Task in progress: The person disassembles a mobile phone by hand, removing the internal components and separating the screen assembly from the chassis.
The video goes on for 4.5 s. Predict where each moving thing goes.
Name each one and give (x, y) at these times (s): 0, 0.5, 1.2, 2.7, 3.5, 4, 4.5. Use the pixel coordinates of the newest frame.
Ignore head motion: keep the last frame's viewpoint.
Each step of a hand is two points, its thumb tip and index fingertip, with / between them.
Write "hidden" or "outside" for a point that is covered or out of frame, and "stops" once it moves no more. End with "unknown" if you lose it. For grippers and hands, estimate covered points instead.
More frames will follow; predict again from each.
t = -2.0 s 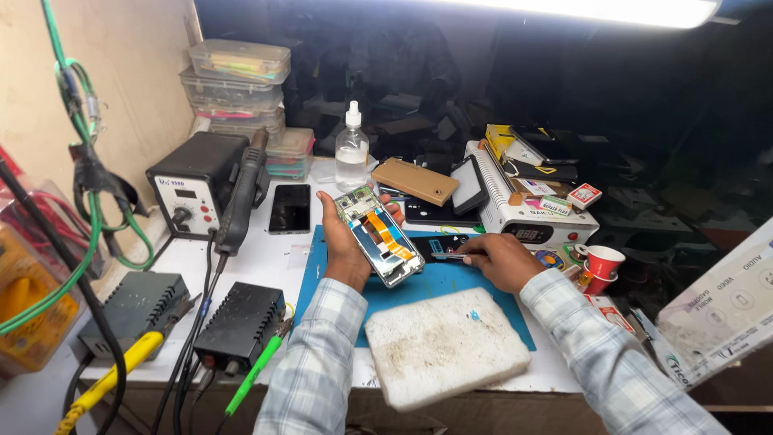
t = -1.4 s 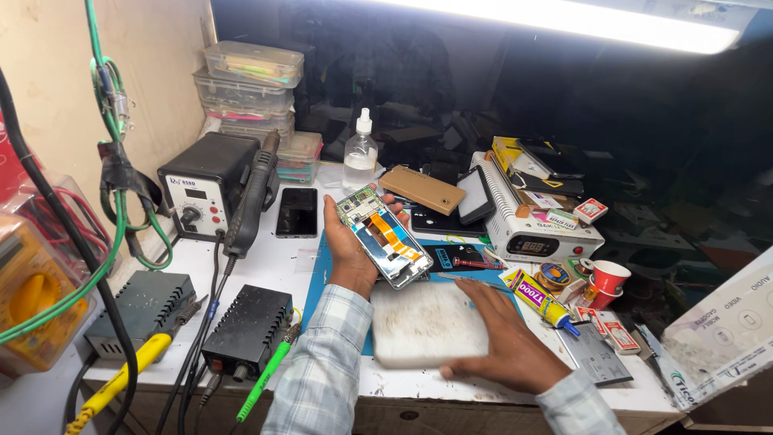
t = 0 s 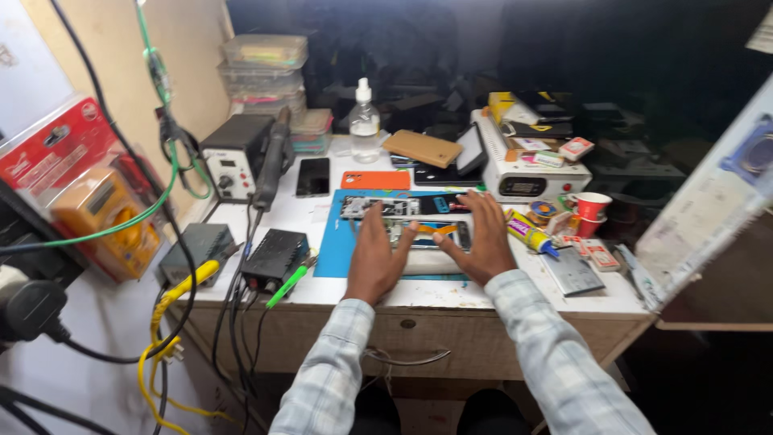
open phone chassis with orange flex cable: (429, 234) (413, 243) (407, 273) stops
brown cardboard sleeve: (422, 149) (422, 149) (422, 149) (422, 149) (406, 148) (381, 236) (385, 216)
left hand: (415, 225)/(376, 202) (408, 231)/(372, 218) (415, 248)/(378, 217) (385, 308)/(366, 292) (376, 297)/(346, 276) (424, 259)/(342, 213) (400, 243)/(383, 188)
right hand: (436, 239)/(464, 198) (423, 257)/(446, 218) (411, 279)/(426, 235) (458, 115)/(451, 119) (414, 182)/(429, 142) (379, 283)/(408, 239) (449, 219)/(449, 199)

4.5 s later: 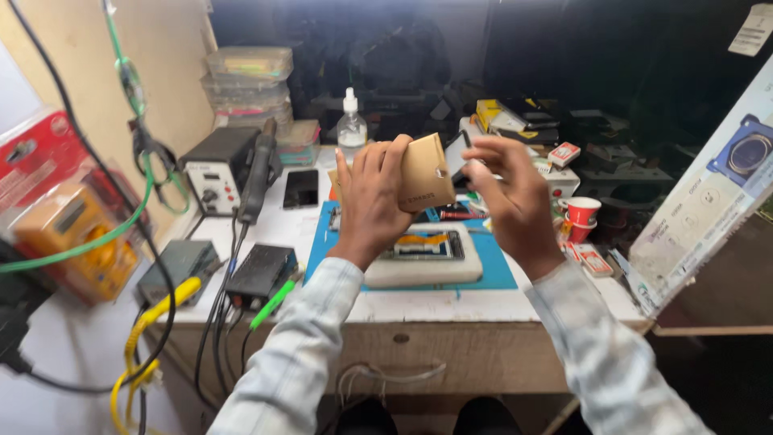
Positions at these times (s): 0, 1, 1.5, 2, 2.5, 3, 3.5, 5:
brown cardboard sleeve: (401, 176) (387, 152) (392, 148) (393, 149) (377, 155) (370, 155) (343, 169) (342, 156)
pink-backed phone screen panel: hidden hidden hidden hidden (434, 152) (438, 151) (454, 122) (439, 140)
clear plastic bag: hidden hidden (424, 150) (423, 152) (442, 149) (445, 150) (462, 124) (331, 151)
left hand: (419, 205)/(403, 138) (399, 190)/(403, 127) (406, 189)/(400, 124) (410, 193)/(396, 128) (400, 197)/(389, 132) (393, 195)/(385, 132) (391, 188)/(358, 137) (291, 160)/(306, 160)
right hand: (480, 174)/(480, 150) (435, 156)/(433, 136) (434, 155)/(438, 130) (439, 150)/(429, 148) (469, 134)/(462, 140) (462, 146)/(458, 149) (491, 137)/(483, 142) (471, 149)/(464, 147)

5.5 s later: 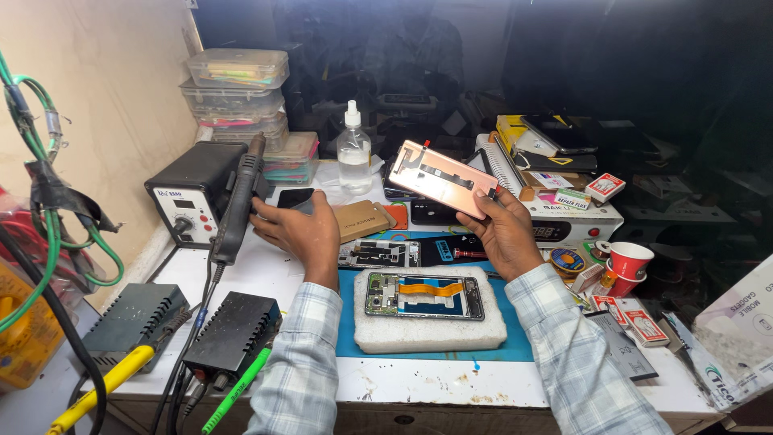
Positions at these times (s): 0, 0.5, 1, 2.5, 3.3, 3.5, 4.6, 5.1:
pink-backed phone screen panel: (442, 179) (439, 219) (443, 230) (369, 208) (373, 208) (377, 210) (380, 205) (384, 207)
clear plastic bag: (294, 203) (300, 223) stops
left hand: (319, 193)/(251, 200) (365, 181)/(417, 213) (394, 196)/(459, 227) (340, 187)/(382, 190) (353, 187)/(394, 190) (355, 186)/(394, 192) (376, 190)/(407, 183) (382, 193)/(409, 184)
right hand: (480, 192)/(473, 185) (472, 190)/(461, 192) (472, 188)/(458, 190) (396, 259)/(396, 232) (409, 233)/(405, 225) (409, 233)/(405, 223) (410, 247)/(407, 230) (412, 232)/(413, 223)

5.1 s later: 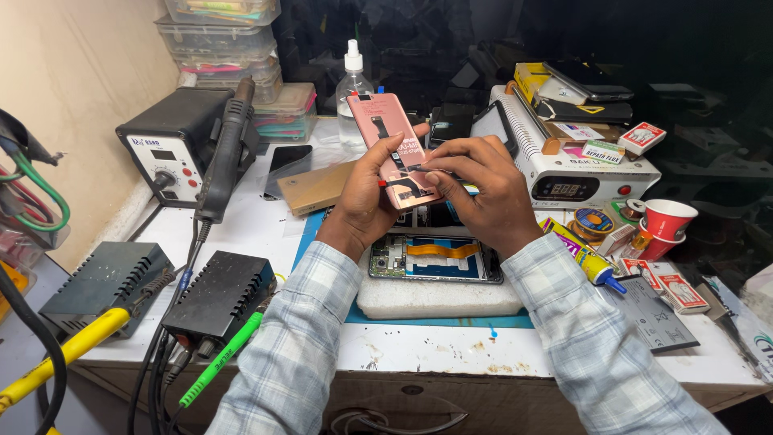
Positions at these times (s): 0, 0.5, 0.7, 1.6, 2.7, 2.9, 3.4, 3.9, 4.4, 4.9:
left hand: (394, 134)/(426, 127) (399, 139)/(430, 137) (400, 140)/(431, 140) (402, 143)/(434, 144) (404, 146)/(432, 147) (404, 147)/(431, 148) (405, 147)/(432, 152) stops
right hand: (429, 179)/(430, 169) (436, 174)/(437, 158) (435, 171)/(438, 160) (438, 170)/(440, 163) (440, 166)/(445, 160) stops

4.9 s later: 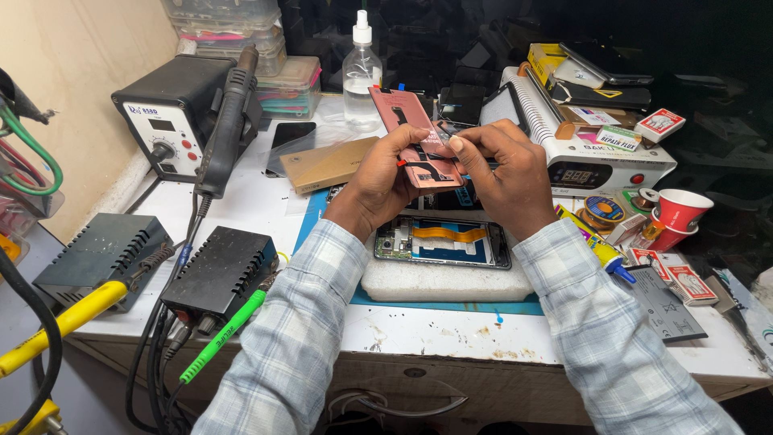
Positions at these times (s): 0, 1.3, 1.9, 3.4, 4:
right hand: (456, 143)/(458, 143) (450, 147)/(455, 140) (444, 158)/(448, 145) (453, 148)/(460, 142) (455, 145)/(460, 139)

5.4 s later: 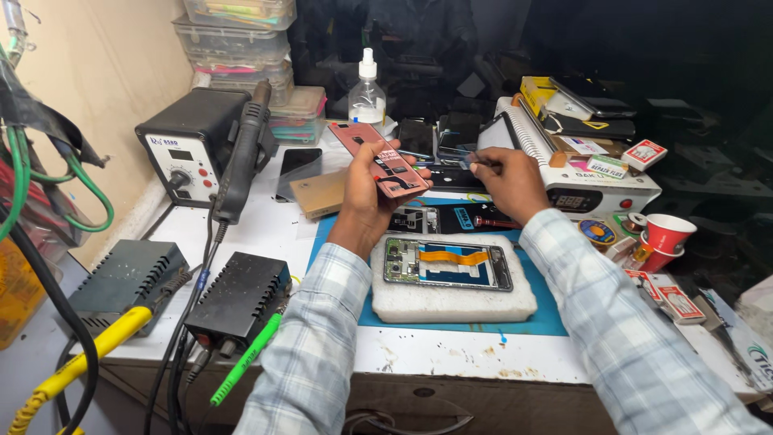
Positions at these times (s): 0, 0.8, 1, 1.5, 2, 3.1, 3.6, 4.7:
pink-backed phone screen panel: (380, 160) (382, 161) (385, 159) (403, 163) (413, 162) stops
small clear protective film strip: (454, 158) (453, 210) (450, 214) hidden hidden hidden hidden hidden
left hand: (380, 143)/(399, 142) (381, 144)/(402, 142) (383, 143)/(405, 140) (416, 156)/(416, 144) (421, 145)/(433, 163) (426, 143)/(436, 175) (421, 143)/(437, 169) (426, 145)/(440, 168)
right hand: (474, 169)/(473, 159) (465, 216)/(453, 208) (487, 215)/(453, 216) (461, 171)/(458, 159) (438, 196)/(438, 180) stops

